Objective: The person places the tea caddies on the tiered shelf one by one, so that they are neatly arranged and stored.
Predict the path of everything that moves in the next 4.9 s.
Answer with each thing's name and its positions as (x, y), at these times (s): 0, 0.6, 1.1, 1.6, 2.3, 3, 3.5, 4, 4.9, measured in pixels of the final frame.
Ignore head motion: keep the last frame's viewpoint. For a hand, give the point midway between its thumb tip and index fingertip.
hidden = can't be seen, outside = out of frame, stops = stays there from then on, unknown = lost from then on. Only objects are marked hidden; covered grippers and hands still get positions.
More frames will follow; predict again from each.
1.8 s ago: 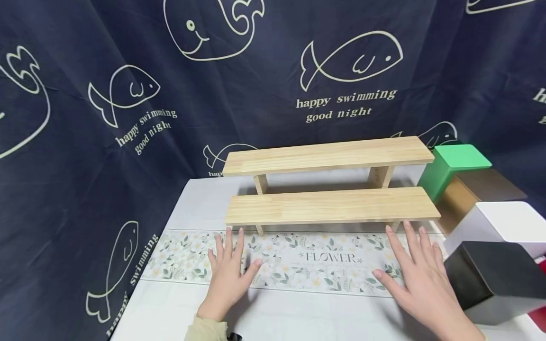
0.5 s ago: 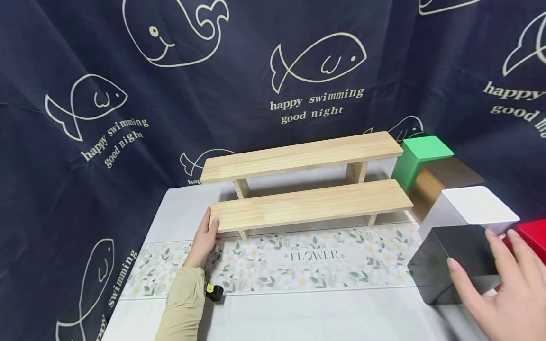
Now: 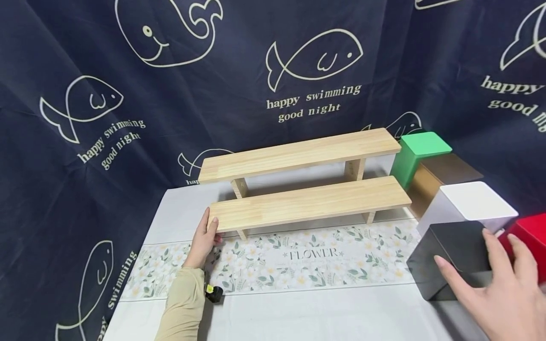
black tea caddy: (453, 259) (452, 259) (443, 261) (426, 256) (394, 251) (370, 246) (359, 236) (340, 222) (306, 195)
right hand: (471, 247) (477, 248) (469, 249) (448, 246) (412, 241) (386, 233) (379, 218) (361, 199) (324, 167)

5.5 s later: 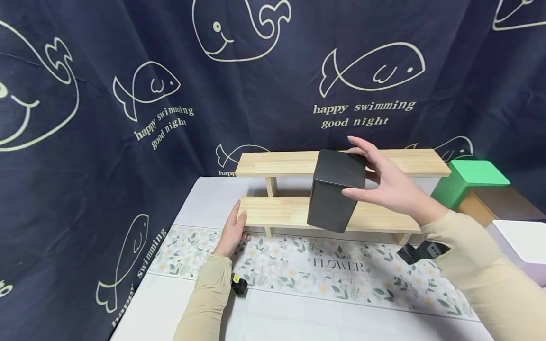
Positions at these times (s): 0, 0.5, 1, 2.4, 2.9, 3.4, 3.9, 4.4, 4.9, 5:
black tea caddy: (335, 189) (322, 171) (312, 162) (304, 152) (304, 149) (305, 146) (303, 143) (300, 140) stops
right hand: (352, 164) (333, 146) (323, 133) (316, 121) (320, 115) (321, 111) (319, 109) stops

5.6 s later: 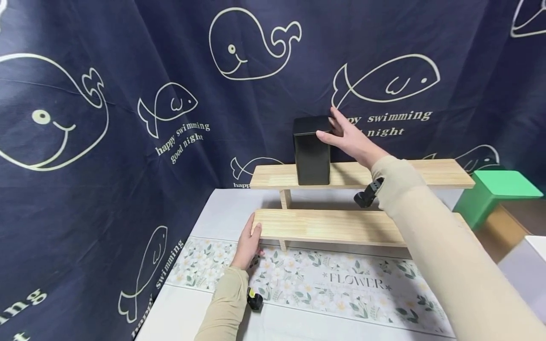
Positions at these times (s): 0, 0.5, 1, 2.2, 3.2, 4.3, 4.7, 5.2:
white tea caddy: (526, 265) (526, 265) (526, 265) (526, 265) outside outside outside (545, 279)
right hand: (332, 119) (360, 134) (406, 167) (518, 243) outside outside outside outside

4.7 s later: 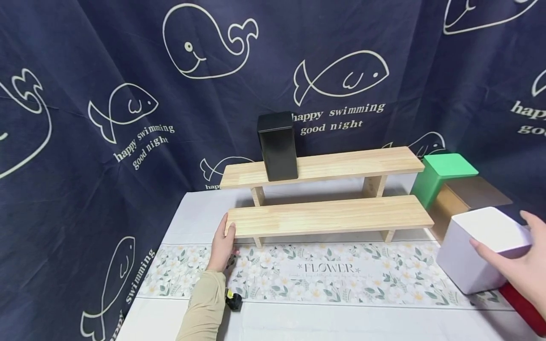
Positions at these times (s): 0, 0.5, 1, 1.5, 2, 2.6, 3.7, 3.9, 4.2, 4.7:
white tea caddy: (481, 249) (472, 245) (463, 243) (460, 241) (452, 243) (442, 234) (383, 194) (370, 189) (353, 178) (338, 165)
right hand: (513, 226) (503, 225) (497, 222) (494, 221) (486, 225) (478, 219) (416, 178) (401, 171) (380, 160) (361, 147)

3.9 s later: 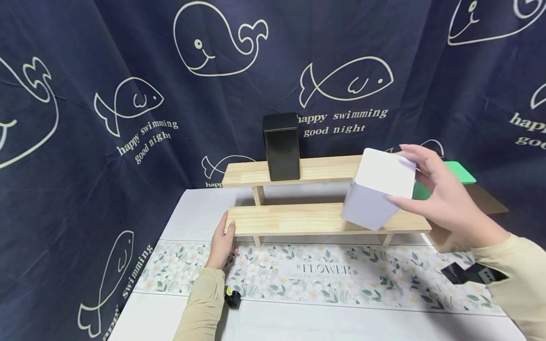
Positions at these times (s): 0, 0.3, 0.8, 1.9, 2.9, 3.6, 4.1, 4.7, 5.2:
white tea caddy: (378, 189) (361, 177) (347, 165) (332, 155) (331, 149) (329, 146) stops
right hand: (404, 174) (384, 163) (366, 150) (358, 124) (350, 145) (342, 150) (339, 149) (342, 153) (370, 164)

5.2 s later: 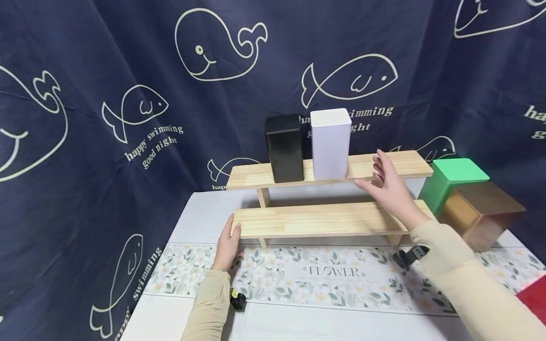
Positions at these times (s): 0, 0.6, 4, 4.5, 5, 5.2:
red tea caddy: (534, 296) (534, 296) hidden hidden (488, 243) (469, 230)
right hand: (374, 164) (417, 189) unknown

